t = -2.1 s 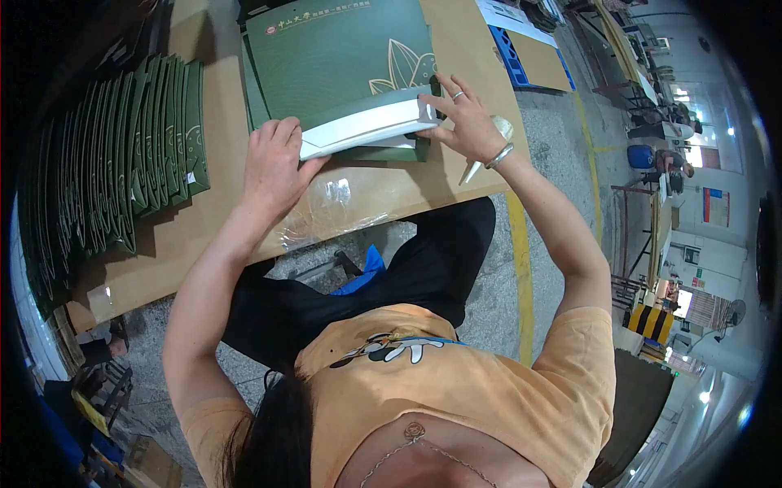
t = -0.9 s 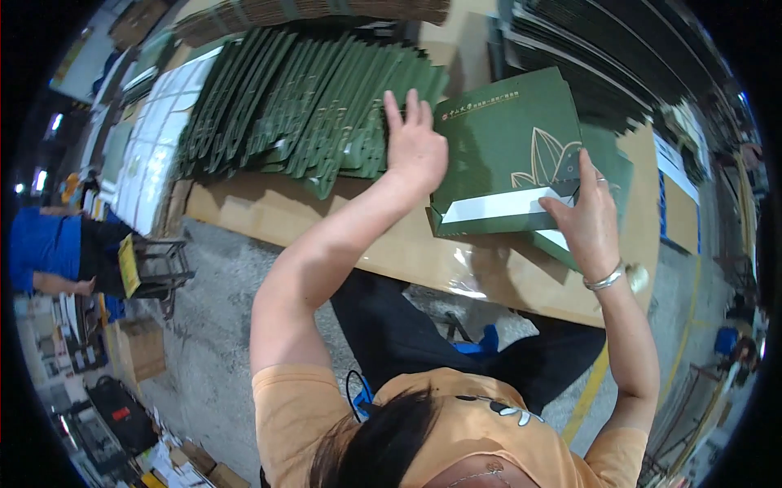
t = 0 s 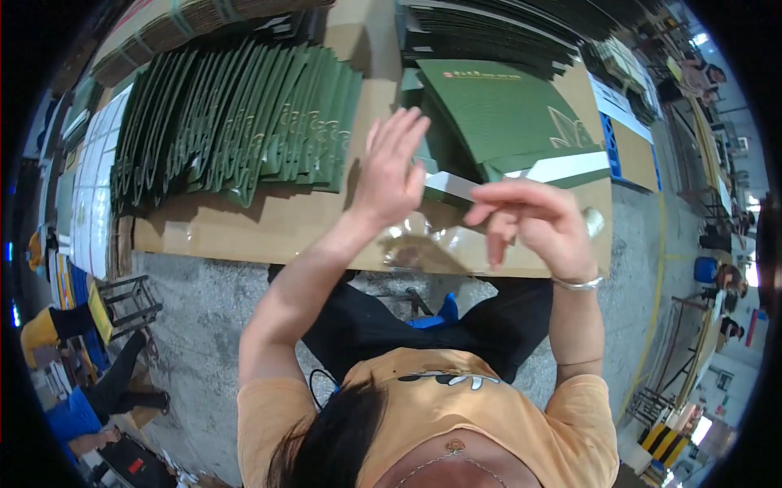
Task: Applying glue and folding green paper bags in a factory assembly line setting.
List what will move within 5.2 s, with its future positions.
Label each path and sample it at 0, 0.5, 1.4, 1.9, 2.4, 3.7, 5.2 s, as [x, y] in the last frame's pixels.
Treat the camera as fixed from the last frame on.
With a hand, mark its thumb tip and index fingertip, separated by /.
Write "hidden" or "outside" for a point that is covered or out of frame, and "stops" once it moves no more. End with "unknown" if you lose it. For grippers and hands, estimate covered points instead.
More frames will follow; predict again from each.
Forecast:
glue squeeze bottle: [591, 223] [591, 223] [591, 223] [591, 223] [562, 223] [481, 129] [600, 156]
green paper bag: [513, 122] [488, 118] [469, 131] [457, 139] [476, 129] [485, 127] hidden
left hand: [415, 159]/[421, 122] [447, 185]/[456, 166] [439, 153]/[427, 141] [404, 170]/[397, 153] [412, 173]/[407, 146] [425, 181]/[425, 146] unknown
right hand: [508, 213]/[475, 190] [567, 165]/[567, 154] [531, 200]/[534, 191] [592, 193]/[602, 197] [564, 206]/[566, 220] [455, 145]/[490, 116] [582, 156]/[606, 145]

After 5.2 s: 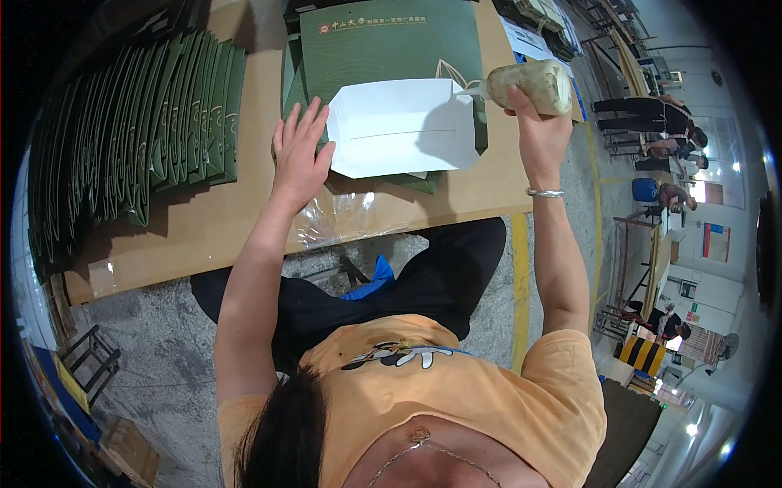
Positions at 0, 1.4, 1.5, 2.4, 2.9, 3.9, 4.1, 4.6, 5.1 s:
glue squeeze bottle: [525, 88] [371, 108] [367, 108] [390, 117] [423, 121] [516, 134] [527, 133] [539, 128] [516, 165]
green paper bag: hidden [391, 87] [389, 87] [388, 97] [389, 101] [391, 109] [391, 109] [392, 109] [396, 88]
right hand: [505, 90]/[531, 77] [356, 127]/[381, 99] [352, 127]/[379, 96] [373, 136]/[399, 103] [406, 134]/[430, 106] [501, 139]/[515, 123] [512, 133]/[526, 123] [531, 127]/[538, 124] [520, 143]/[516, 168]

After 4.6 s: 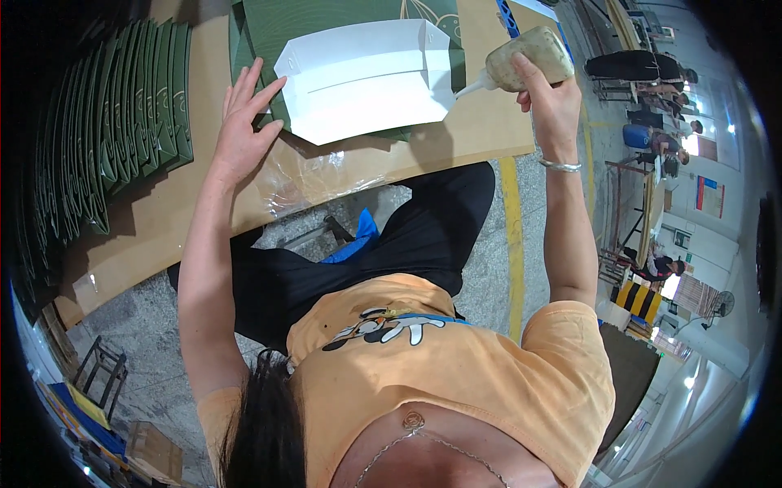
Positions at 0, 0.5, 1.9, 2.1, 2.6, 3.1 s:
glue squeeze bottle: [525, 62] [499, 105] stops
green paper bag: [354, 54] [357, 31] [346, 22] [350, 22] [354, 18] [293, 21]
left hand: [274, 119]/[286, 76] [278, 115]/[270, 64] [324, 105]/[304, 86] [331, 89]/[307, 76] [332, 87]/[305, 76] [188, 97]/[182, 81]
right hand: [517, 61]/[524, 59] [504, 82]/[501, 109] [397, 87]/[427, 64] [393, 84]/[427, 56] [416, 65]/[461, 47] [371, 41]/outside

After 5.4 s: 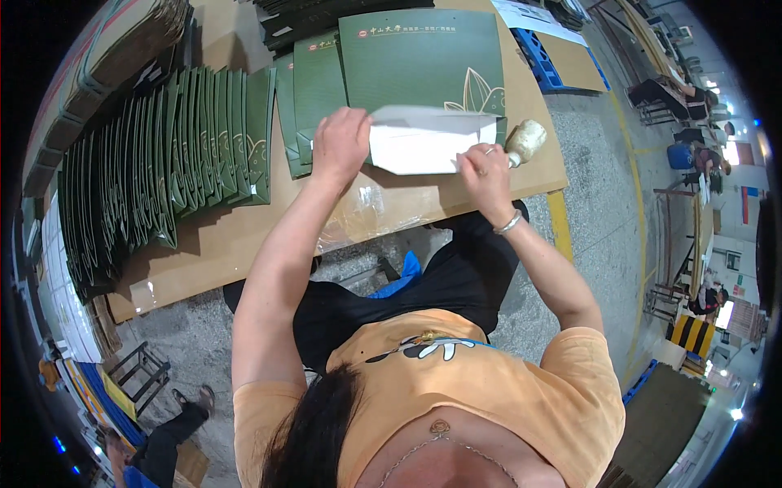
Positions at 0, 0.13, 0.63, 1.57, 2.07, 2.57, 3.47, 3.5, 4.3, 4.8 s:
glue squeeze bottle: [524, 143] [524, 143] [526, 146] [418, 89] [416, 90] [540, 95] [537, 96] [536, 98] [455, 115] [404, 118]
left hand: [371, 127]/[369, 118] [369, 113]/[362, 110] [372, 142]/[363, 116] [375, 146]/[364, 116] [374, 145]/[363, 116] [373, 146]/[360, 117] [372, 147]/[361, 117] [373, 147]/[361, 117] [363, 154]/[361, 114] unknown
right hand: [460, 158]/[465, 161] [457, 166]/[459, 166] [527, 130]/[528, 157] [402, 107]/[437, 77] [403, 106]/[435, 77] [541, 92]/[557, 93] [526, 97]/[551, 93] [524, 98]/[549, 95] [455, 115]/[468, 107] [397, 128]/[424, 107]

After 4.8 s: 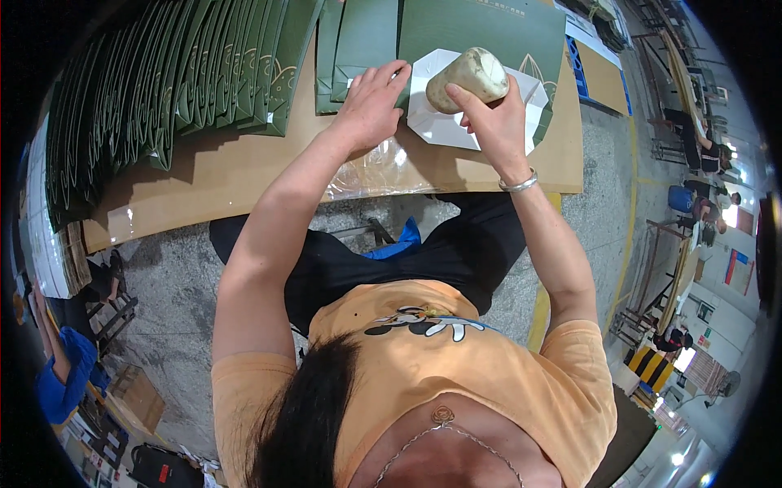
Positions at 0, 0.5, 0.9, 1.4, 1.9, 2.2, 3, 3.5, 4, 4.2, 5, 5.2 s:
glue squeeze bottle: [467, 81] [472, 84] [468, 79] [483, 95] [484, 102] [494, 108] [537, 126] [561, 138] [578, 144] [587, 142] [610, 152] [570, 152]
green paper bag: [481, 62] [479, 63] [479, 65] [478, 71] [478, 74] [478, 77] [479, 84] [478, 84] [477, 85] [476, 83] [479, 70] [484, 64]
right hand: [449, 88]/[476, 77] [456, 89]/[482, 80] [452, 84]/[477, 76] [467, 100]/[490, 92] [466, 106]/[491, 94] [477, 109]/[499, 98] [520, 123]/[537, 118] [545, 134]/[558, 132] [567, 138]/[578, 140] [576, 136]/[587, 139] [622, 144]/[609, 150] [582, 138]/[571, 154]

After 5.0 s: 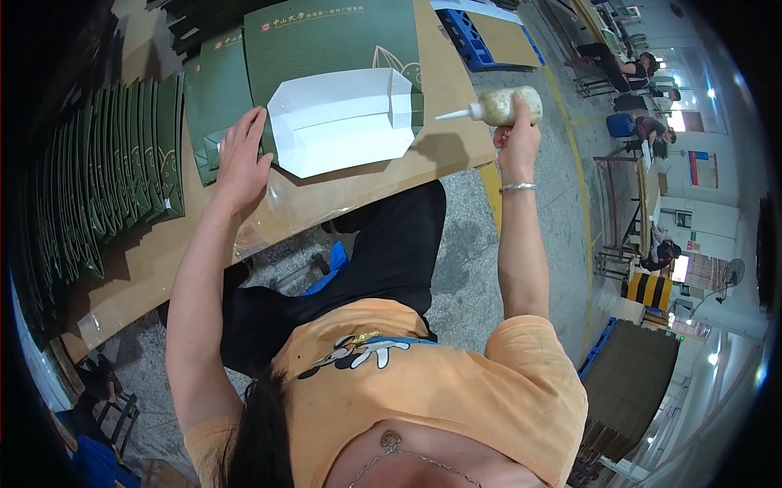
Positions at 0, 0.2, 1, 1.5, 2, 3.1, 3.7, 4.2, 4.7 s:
glue squeeze bottle: [503, 107] [473, 124] [465, 118] stops
green paper bag: [335, 83] [338, 75] [338, 84] [334, 73] [272, 77] [146, 123] stops
small stack of green paper bags: hidden hidden hidden hidden hidden [274, 71] [278, 80] [313, 82] [311, 80]
left hand: [263, 155]/[261, 109] [264, 152]/[262, 105] [288, 179]/[277, 132] [296, 130]/[276, 120] [189, 151]/[189, 126] [197, 139]/[193, 112] [232, 124]/[196, 128] [259, 123]/[211, 122] [265, 126]/[235, 115]
right hand: [517, 94]/[507, 106] [484, 104]/[479, 125] [410, 163]/[398, 117] [384, 123]/[415, 104] [366, 119]/[396, 57] [333, 8]/[359, 4] [329, 78]/[345, 83] [370, 88]/[384, 96] [369, 84]/[386, 88]

